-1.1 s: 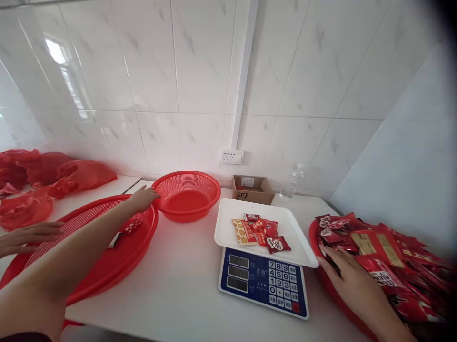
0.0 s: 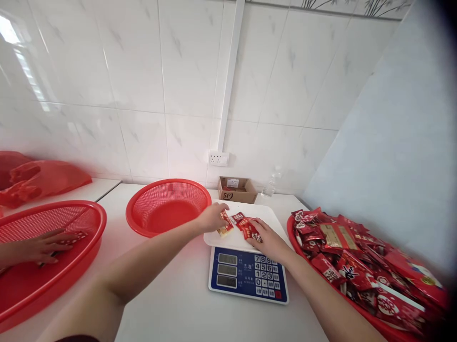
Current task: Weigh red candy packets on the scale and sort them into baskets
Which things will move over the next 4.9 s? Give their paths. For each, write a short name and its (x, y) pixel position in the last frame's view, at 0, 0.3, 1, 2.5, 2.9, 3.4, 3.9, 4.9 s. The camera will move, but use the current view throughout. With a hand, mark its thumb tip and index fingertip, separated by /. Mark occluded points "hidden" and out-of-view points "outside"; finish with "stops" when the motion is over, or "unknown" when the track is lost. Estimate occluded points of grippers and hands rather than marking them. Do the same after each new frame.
yellow and red candy packet: (226, 226) (196, 216) (193, 223) (193, 223) (193, 223) (193, 223) (193, 223) hidden
bunch of small red candy packets: (246, 226) (242, 223) (253, 225) (253, 220) (244, 217) (240, 217) (177, 220) (177, 220)
dark red candy packet: hidden hidden hidden (265, 234) (262, 228) (256, 228) (255, 225) hidden
left hand: (226, 222)/(227, 209) (204, 208)/(205, 198) (235, 214)/(240, 213) (254, 208)/(255, 211) (243, 206)/(244, 206) (239, 204)/(241, 209) (201, 193)/(195, 186) (207, 226)/(210, 210)
right hand: (249, 238)/(250, 220) (241, 234)/(245, 215) (258, 215)/(256, 214) (258, 207)/(257, 206) (258, 201)/(254, 203) (249, 200)/(244, 196) (253, 201)/(252, 202) (345, 248)/(323, 226)

